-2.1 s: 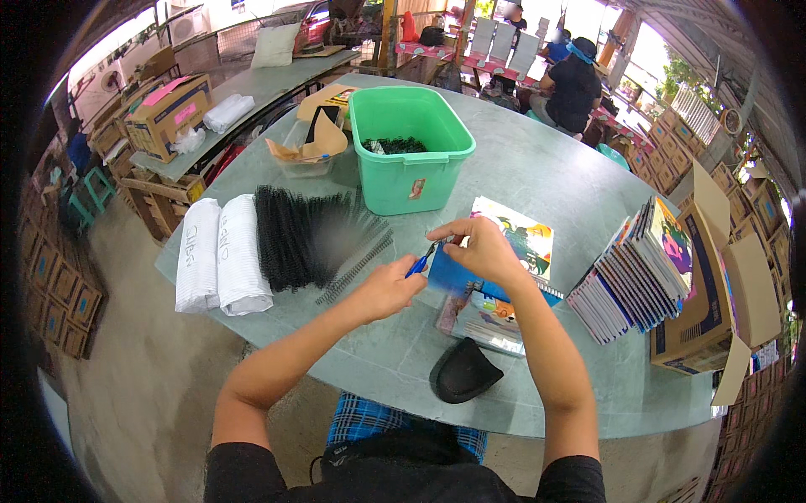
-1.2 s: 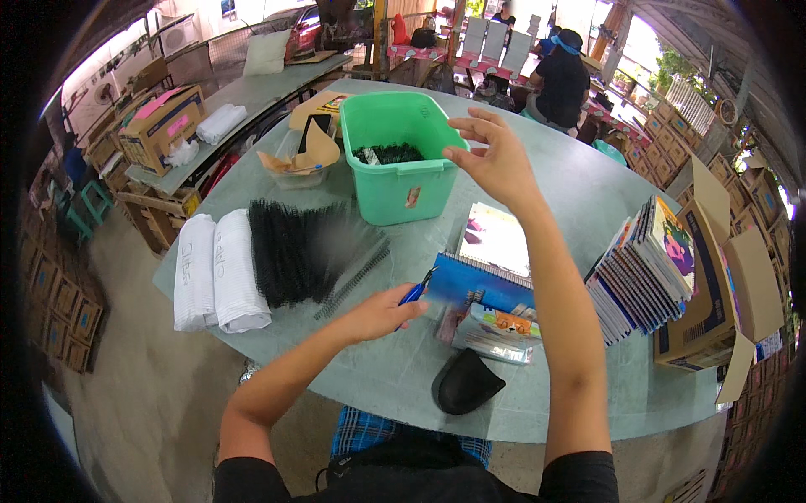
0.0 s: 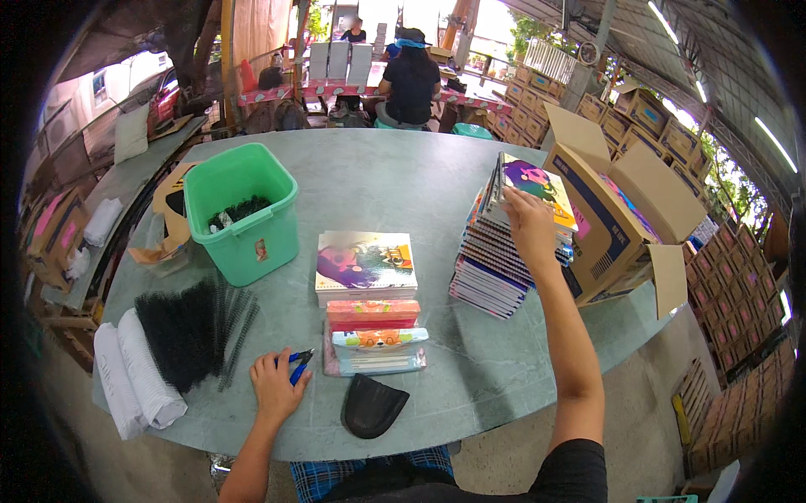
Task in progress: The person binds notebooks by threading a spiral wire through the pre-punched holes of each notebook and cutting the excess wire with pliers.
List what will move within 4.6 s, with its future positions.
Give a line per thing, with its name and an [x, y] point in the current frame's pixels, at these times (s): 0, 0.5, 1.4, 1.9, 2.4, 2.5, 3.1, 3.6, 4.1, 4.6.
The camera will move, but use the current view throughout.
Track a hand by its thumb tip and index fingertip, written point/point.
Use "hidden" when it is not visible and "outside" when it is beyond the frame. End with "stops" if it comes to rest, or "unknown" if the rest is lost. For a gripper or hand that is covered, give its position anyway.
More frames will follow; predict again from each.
blue-handled cutting pliers: [301, 361] [296, 362] [280, 354] [243, 368] stops
batch of unbound notebooks: [365, 262] [365, 262] [354, 268] [374, 275] [380, 298] [377, 314] [361, 312] [368, 292] stops
black spiral binding wire: hidden hidden hidden hidden hidden hidden [231, 346] [217, 348] [228, 343] [247, 380]
left hand: [309, 375]/[287, 352] [308, 377]/[286, 354] [306, 356]/[284, 333] [338, 295]/[327, 269] [347, 324]/[336, 298] [333, 325]/[321, 300] [319, 300]/[312, 271] [226, 351]/[219, 353] [252, 325]/[253, 316] [302, 326]/[299, 322]
right hand: [506, 208]/[506, 191] [492, 203]/[490, 191] [347, 298]/[319, 272] [436, 296]/[433, 280] [432, 327]/[431, 320] [434, 333]/[433, 323] [432, 280]/[426, 281] [392, 287]/[397, 260] [341, 345]/[330, 334] [310, 321]/[323, 315]

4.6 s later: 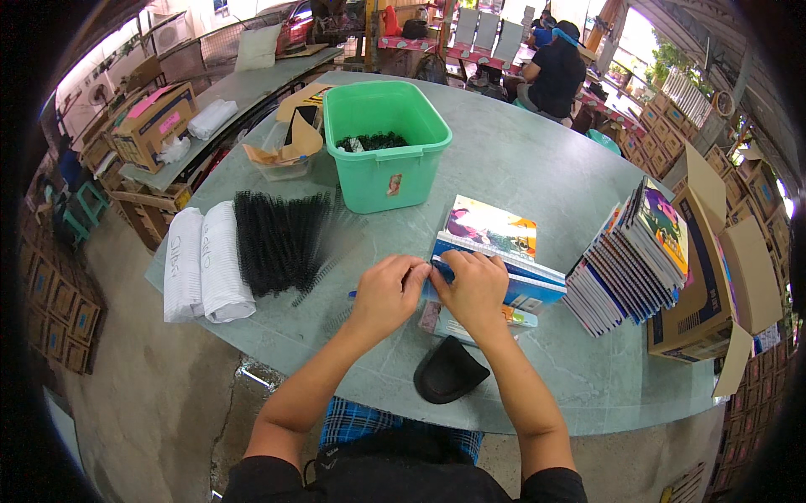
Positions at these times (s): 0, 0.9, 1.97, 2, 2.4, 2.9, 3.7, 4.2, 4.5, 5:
black rubber pad: [450, 371] [450, 371] [426, 292] [424, 272] [446, 296] [458, 311] [446, 363] [446, 363] [429, 366] [444, 331]
blue and cartoon-covered notebook: [502, 285] [496, 281] [485, 281] [486, 282] [488, 275] [485, 278] [478, 287] [471, 287] [467, 289] [481, 282]
black spiral binding wire: [354, 307] [402, 255] [416, 251] [418, 251] [442, 245] [456, 252] [442, 268] [447, 266] [441, 265] [448, 254]
left hand: [426, 271]/[423, 266] [410, 262]/[405, 248] [412, 283]/[422, 255] [412, 278]/[421, 248] [434, 290]/[448, 269] [451, 298]/[467, 280] [457, 293]/[465, 276] [461, 279]/[455, 264] [435, 356]/[440, 325] [442, 324]/[437, 299]
right hand: [432, 269]/[448, 267] [441, 265]/[446, 249] [479, 277]/[485, 274] [479, 277]/[485, 272] [483, 281]/[486, 270] [521, 294]/[522, 285] [471, 292]/[476, 275] [469, 289]/[483, 284] [467, 283]/[482, 273] [494, 279]/[500, 280]

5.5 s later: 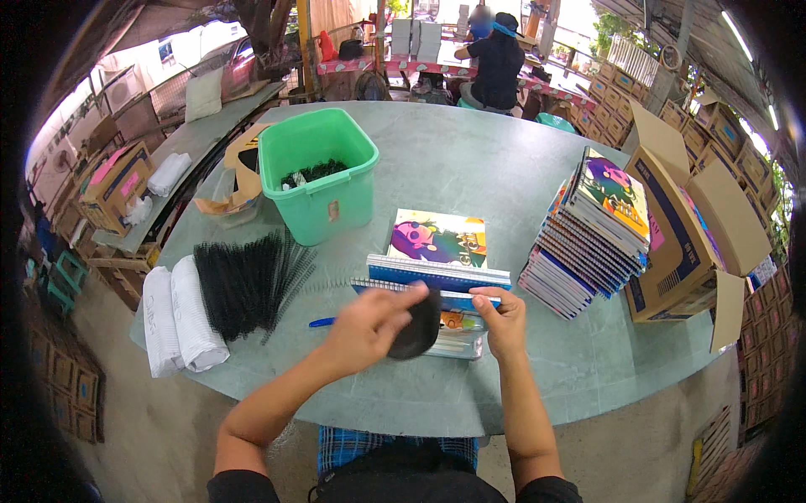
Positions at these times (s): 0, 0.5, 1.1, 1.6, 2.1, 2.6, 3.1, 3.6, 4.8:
black rubber pad: [413, 323] [399, 336] [400, 353] [411, 307] [430, 287] [452, 316] [433, 369] stops
blue and cartoon-covered notebook: [441, 301] [430, 300] [417, 299] [435, 292] [455, 295] [414, 290] [438, 308] [431, 303] [444, 301]
black spiral binding wire: [371, 284] [380, 285] [375, 287] [385, 273] [359, 268] [390, 279] [396, 300] [385, 289] [402, 288]
left hand: [399, 307]/[411, 280] [386, 327]/[389, 300] [394, 342]/[397, 318] [413, 322]/[427, 296] [411, 286]/[414, 252] [443, 309]/[454, 283] [432, 317]/[438, 301] [451, 309]/[453, 294] [459, 309]/[453, 292]
right hand: [474, 297]/[470, 294] [459, 301]/[461, 298] [433, 297]/[438, 288] [471, 296]/[466, 293] [486, 290]/[461, 291] [497, 287]/[463, 293] [456, 310]/[463, 297] [466, 304]/[464, 295] [474, 309]/[484, 297]

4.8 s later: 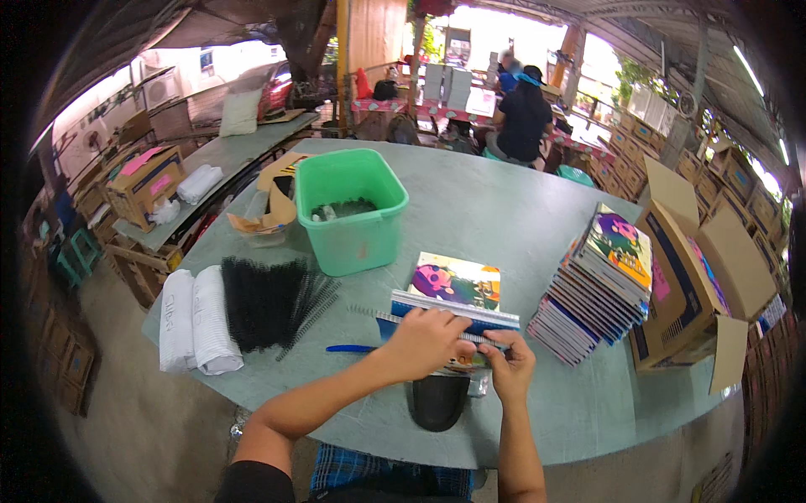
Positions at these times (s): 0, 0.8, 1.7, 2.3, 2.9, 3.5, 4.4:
blue-handled cutting pliers: [353, 348] [353, 348] [353, 348] [348, 341] [356, 325] [352, 339] [350, 353]
blue and cartoon-covered notebook: [453, 340] [443, 343] [441, 332] [449, 324] [448, 331] [432, 327] [674, 191]
black spiral binding wire: [416, 324] [428, 329] [435, 327] [450, 309] [453, 320] [435, 313] hidden
left hand: [467, 346]/[463, 330] [471, 349]/[465, 333] [454, 377]/[458, 365] [362, 360]/[367, 348] [381, 334]/[367, 334] [375, 357]/[374, 343] [351, 365]/[340, 342]
right hand: [480, 348]/[491, 338] [482, 349]/[484, 336] [494, 352]/[498, 334] [400, 305]/[390, 285] [392, 312]/[382, 303] [367, 210]/[372, 183] [678, 194]/[675, 179]

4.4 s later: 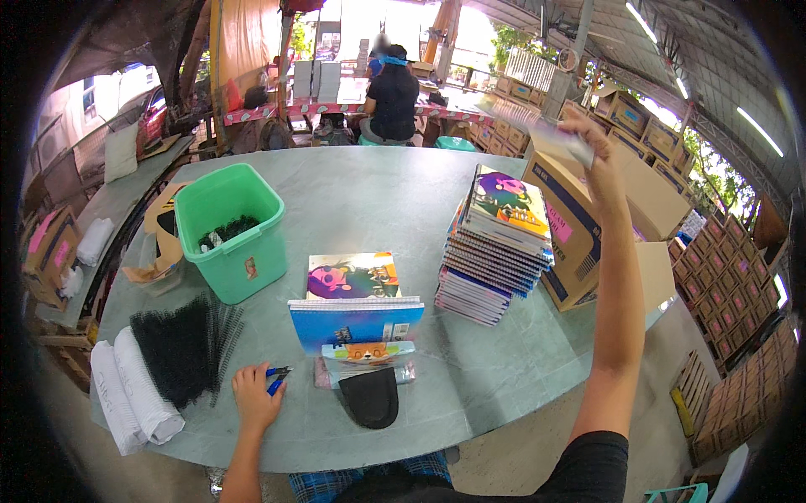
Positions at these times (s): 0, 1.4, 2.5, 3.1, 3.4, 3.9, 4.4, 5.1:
blue-handled cutting pliers: [276, 376] [244, 383] stops
black rubber pad: [370, 397] [370, 397] [370, 397] [370, 397] [370, 397] [370, 397] [370, 397] [338, 380]
blue and cartoon-covered notebook: [560, 142] [507, 204] stops
black spiral binding wire: hidden [242, 356] [278, 334] [265, 356] [270, 334] [277, 340] [279, 333] [256, 345]
left hand: [283, 387]/[265, 367] [242, 378]/[232, 374] [289, 331]/[286, 327] [279, 344]/[272, 334] [267, 343]/[264, 335] [279, 341]/[280, 347] [283, 345]/[274, 337] [334, 382]/[320, 361]
right hand: [566, 145]/[560, 131] [326, 313]/[319, 293] [302, 334]/[303, 323] [310, 331]/[308, 320] [295, 330]/[298, 318] [298, 332]/[296, 319] [298, 329]/[301, 324] [339, 326]/[339, 315]

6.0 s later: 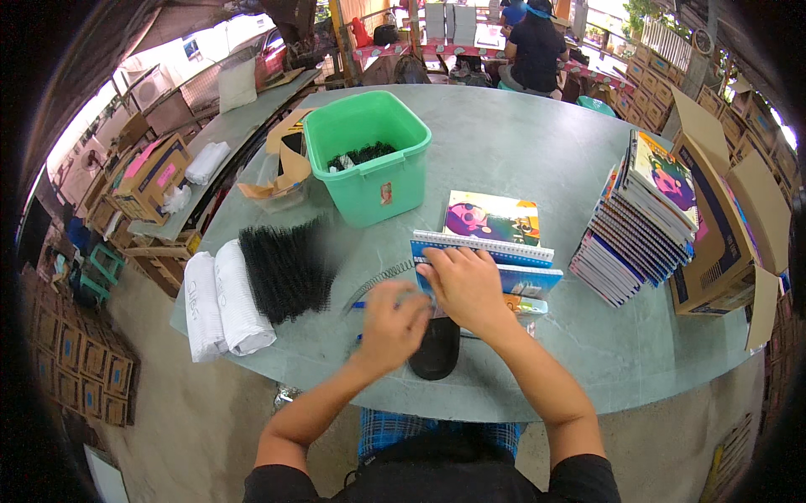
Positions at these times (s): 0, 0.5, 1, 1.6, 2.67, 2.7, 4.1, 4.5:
black rubber pad: [435, 350] [435, 350] [435, 350] [435, 350] [412, 284] [425, 303] [419, 363] [419, 363]
black spiral binding wire: [382, 278] [396, 259] [393, 264] [401, 270] [394, 251] [393, 250] [395, 265] [411, 260]
left hand: [427, 315]/[427, 297] [409, 269]/[408, 256] [405, 265]/[400, 266] [421, 282]/[413, 277] [408, 291]/[407, 266] [415, 298]/[421, 271] [426, 270]/[425, 256] [425, 269]/[424, 257]
right hand: [429, 269]/[431, 257] [431, 266]/[426, 254] [426, 267]/[425, 246] [434, 269]/[429, 259] [474, 274]/[481, 267] [470, 273]/[477, 266] [452, 276]/[450, 258] [444, 270]/[442, 255]

